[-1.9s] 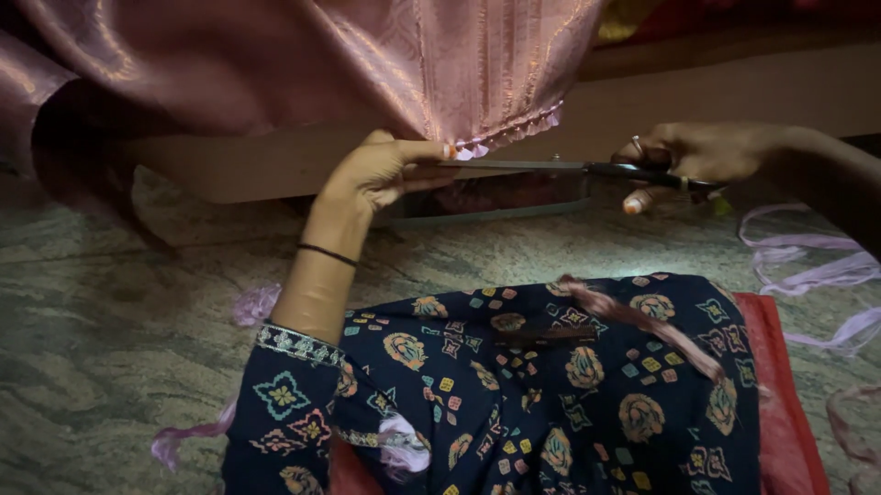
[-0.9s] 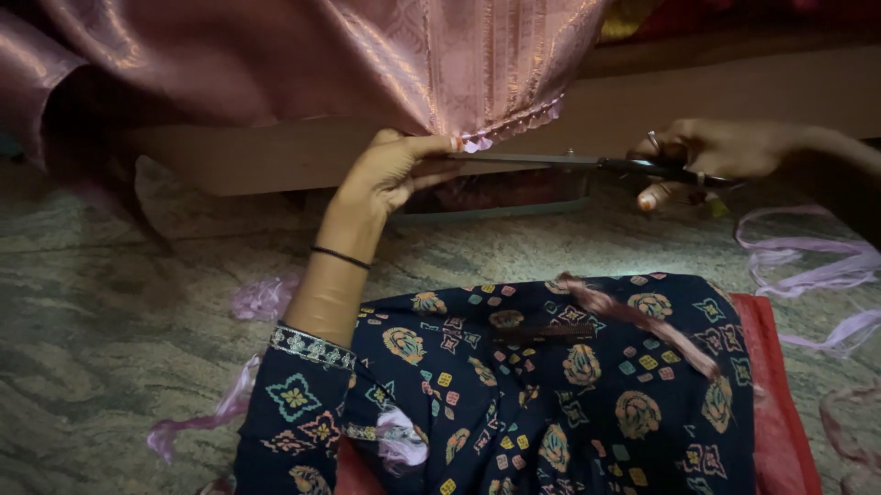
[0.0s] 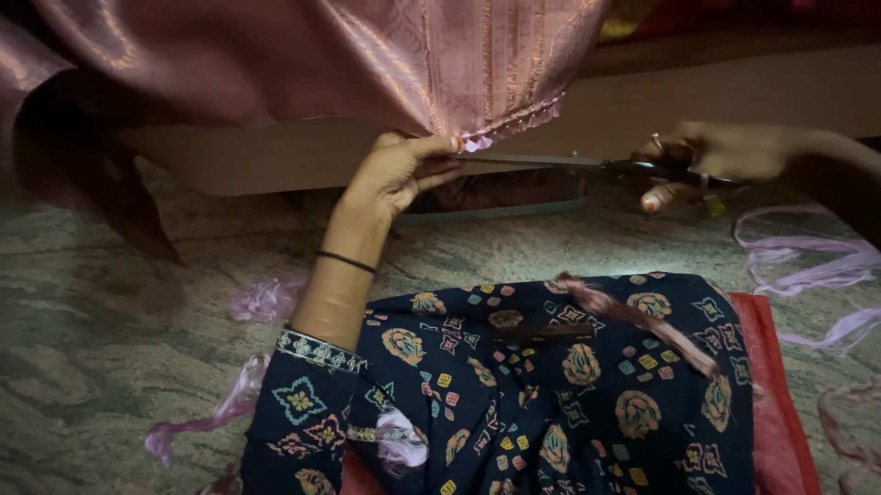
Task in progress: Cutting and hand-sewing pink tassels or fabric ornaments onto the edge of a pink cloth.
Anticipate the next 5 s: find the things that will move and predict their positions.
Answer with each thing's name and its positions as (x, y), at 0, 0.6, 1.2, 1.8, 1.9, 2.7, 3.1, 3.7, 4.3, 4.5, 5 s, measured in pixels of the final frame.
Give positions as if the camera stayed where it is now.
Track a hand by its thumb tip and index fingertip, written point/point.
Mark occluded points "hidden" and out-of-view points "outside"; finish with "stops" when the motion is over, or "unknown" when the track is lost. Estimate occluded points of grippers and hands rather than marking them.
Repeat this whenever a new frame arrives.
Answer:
left hand: (450, 140)/(450, 144) (448, 140)/(452, 144) (449, 140)/(453, 145) (447, 140)/(453, 144) (447, 139)/(450, 143) (446, 149)/(438, 155) (453, 154)/(435, 164) (446, 153)/(443, 159) stops
right hand: (680, 194)/(663, 148) (682, 203)/(665, 168) (661, 198)/(660, 150) (700, 194)/(675, 152) (704, 194)/(676, 149) (678, 180)/(663, 148) (666, 185)/(654, 144) (676, 189)/(660, 154) (689, 182)/(670, 150) (691, 182)/(672, 149) (678, 187)/(664, 145)

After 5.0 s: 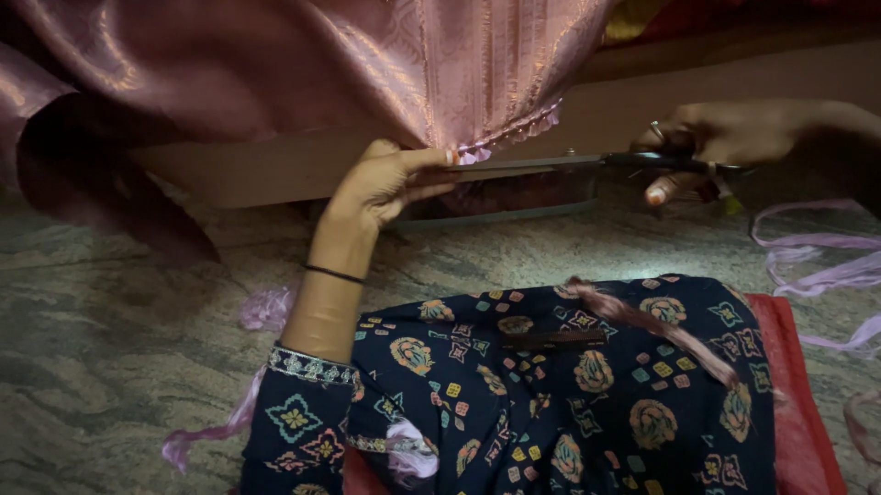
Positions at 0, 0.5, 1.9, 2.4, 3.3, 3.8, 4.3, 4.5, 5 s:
large black-handled scissors: (604, 161) (613, 161) (624, 170) (612, 342) (567, 465) stops
pink satin cloth with tassels: (362, 66) (359, 65) (362, 62) (358, 57) (349, 60) (363, 70) (373, 78) (381, 70) (340, 60)
left hand: (446, 151)/(447, 160) (445, 151)/(446, 158) (449, 151)/(451, 157) (454, 186)/(440, 178) (442, 158)/(451, 165) (444, 165)/(441, 161) (448, 183)/(444, 176) (422, 181)/(418, 172) (503, 121)/(508, 108)
right hand: (688, 183)/(673, 139) (704, 187)/(680, 144) (717, 193)/(689, 154) (636, 378)/(638, 385) (541, 341)/(549, 339) (461, 154)/(453, 157) (453, 152)/(440, 167) (460, 142)/(439, 161) (462, 151)/(442, 157)

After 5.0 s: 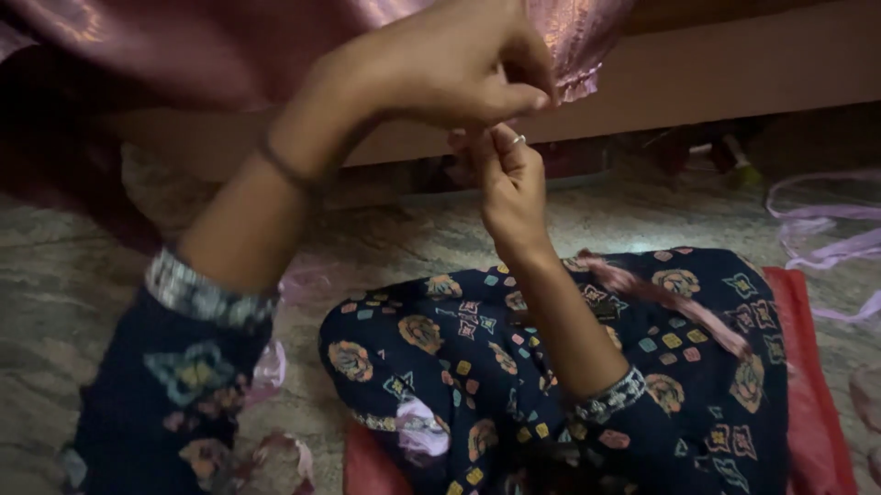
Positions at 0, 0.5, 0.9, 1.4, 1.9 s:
left hand: (529, 97)/(532, 84) (457, 168)/(456, 127) (464, 171)/(461, 121) (464, 149)/(457, 121) (471, 134)/(467, 119)
right hand: (477, 132)/(454, 138) (476, 140)/(460, 146) (482, 142)/(471, 153) (487, 145)/(481, 151) (493, 152)/(488, 153)

